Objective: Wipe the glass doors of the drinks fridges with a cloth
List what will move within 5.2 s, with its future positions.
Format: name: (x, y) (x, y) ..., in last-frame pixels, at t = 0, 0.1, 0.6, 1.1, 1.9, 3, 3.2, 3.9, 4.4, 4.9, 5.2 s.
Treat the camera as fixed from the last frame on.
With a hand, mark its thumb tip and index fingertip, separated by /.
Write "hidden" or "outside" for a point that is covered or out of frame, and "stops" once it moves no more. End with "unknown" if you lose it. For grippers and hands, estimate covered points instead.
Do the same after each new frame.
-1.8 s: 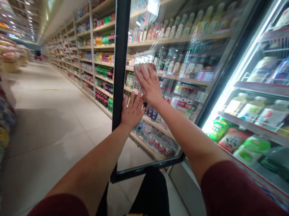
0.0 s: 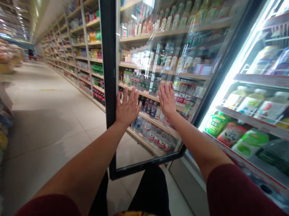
beige patterned cleaning cloth: (165, 88) (170, 85) (180, 90) (186, 92) (201, 90) (145, 73) (131, 79) (139, 75) (141, 59) (137, 48) (141, 67)
left hand: (139, 104)/(138, 91) (139, 104)/(138, 91) (139, 105)/(138, 91) (139, 104)/(138, 91) (139, 105)/(138, 91) (138, 106)/(133, 91) (139, 104)/(135, 87) (142, 90)/(142, 71) (145, 78)/(147, 58) (146, 75)/(147, 52) (148, 85)/(152, 67)
right hand: (162, 94)/(161, 83) (164, 93)/(164, 82) (172, 97)/(176, 87) (180, 95)/(185, 87) (194, 89)/(197, 82) (136, 82)/(136, 71) (132, 84)/(130, 69) (150, 97)/(151, 87) stops

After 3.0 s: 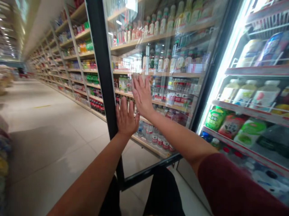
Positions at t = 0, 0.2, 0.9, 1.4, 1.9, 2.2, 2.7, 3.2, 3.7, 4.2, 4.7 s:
beige patterned cleaning cloth: (141, 81) (129, 89) (135, 84) (135, 69) (130, 59) (136, 76) (150, 67) (148, 58) (130, 50) (133, 73) (141, 87)
left hand: (139, 113)/(131, 99) (139, 111)/(133, 96) (141, 97)/(138, 79) (142, 85)/(141, 67) (142, 82)/(140, 61) (145, 92)/(147, 74) (156, 84)/(158, 71) (155, 78)/(157, 64) (145, 79)/(140, 57) (146, 96)/(146, 77) (147, 102)/(151, 86)
right hand: (134, 90)/(132, 80) (131, 94)/(126, 80) (148, 102)/(148, 92) (149, 102)/(148, 91) (149, 102)/(149, 91) (149, 102)/(149, 91) (148, 103)/(148, 92) stops

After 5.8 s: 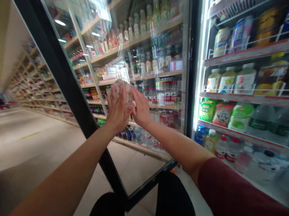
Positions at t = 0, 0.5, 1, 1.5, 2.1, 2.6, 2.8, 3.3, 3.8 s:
beige patterned cleaning cloth: (121, 94) (133, 89) (133, 80) (152, 76) (167, 86) (179, 56) (168, 48) (138, 55) (104, 76)
left hand: (131, 106)/(125, 86) (126, 111)/(114, 96) (128, 111)/(114, 96) (127, 112)/(113, 95) stops
right hand: (130, 103)/(129, 91) (135, 101)/(130, 90) (131, 95)/(128, 84) (147, 89)/(147, 77) (162, 91)/(165, 81) (173, 48)/(169, 50) (164, 54)/(167, 48) (135, 67)/(132, 56) (106, 89)/(100, 74)

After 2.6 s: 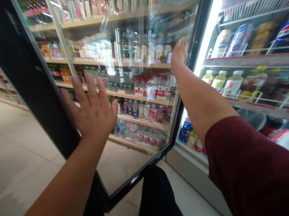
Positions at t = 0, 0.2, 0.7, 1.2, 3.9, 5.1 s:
beige patterned cleaning cloth: (182, 48) (174, 34) (141, 29) (89, 42) (84, 40) (115, 62)
left hand: (117, 103)/(102, 77) (117, 103)/(101, 76) (116, 105)/(102, 76) (115, 105)/(102, 77) (106, 108)/(88, 86) (104, 102)/(89, 83)
right hand: (178, 37)/(173, 38) (169, 39)/(171, 35) (136, 45)/(132, 27) (92, 63)/(80, 39) (78, 69)/(66, 35) (109, 79)/(103, 58)

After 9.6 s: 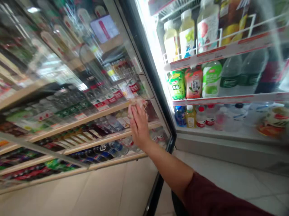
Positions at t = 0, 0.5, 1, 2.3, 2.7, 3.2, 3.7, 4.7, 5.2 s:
beige patterned cleaning cloth: (138, 109) (129, 123) (119, 141) (126, 150) (147, 124) (151, 123) (152, 124) (156, 124) (154, 128)
right hand: (133, 121)/(132, 108) (127, 137)/(125, 123) (119, 155)/(109, 145) (129, 161)/(121, 154) (145, 135)/(144, 124) (146, 133)/(148, 122) (148, 135)/(149, 123) (151, 133)/(154, 121) (148, 139)/(149, 127)

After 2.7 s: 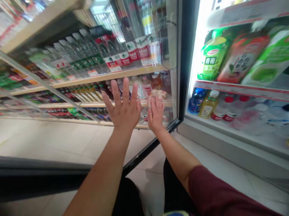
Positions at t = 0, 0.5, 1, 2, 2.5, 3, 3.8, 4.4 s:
beige patterned cleaning cloth: (157, 97) (162, 97) (162, 98) (167, 100) (163, 104) (164, 107) (85, 30) outside
left hand: (137, 102)/(136, 83) (140, 100)/(135, 82) (139, 103)/(137, 82) (138, 105)/(138, 83) (112, 109)/(97, 81) unknown
right hand: (152, 108)/(154, 96) (154, 106)/(158, 95) (155, 108)/(159, 96) (159, 107)/(166, 96) (154, 113)/(158, 102) (154, 113)/(161, 102) (82, 68)/(68, 29) unknown

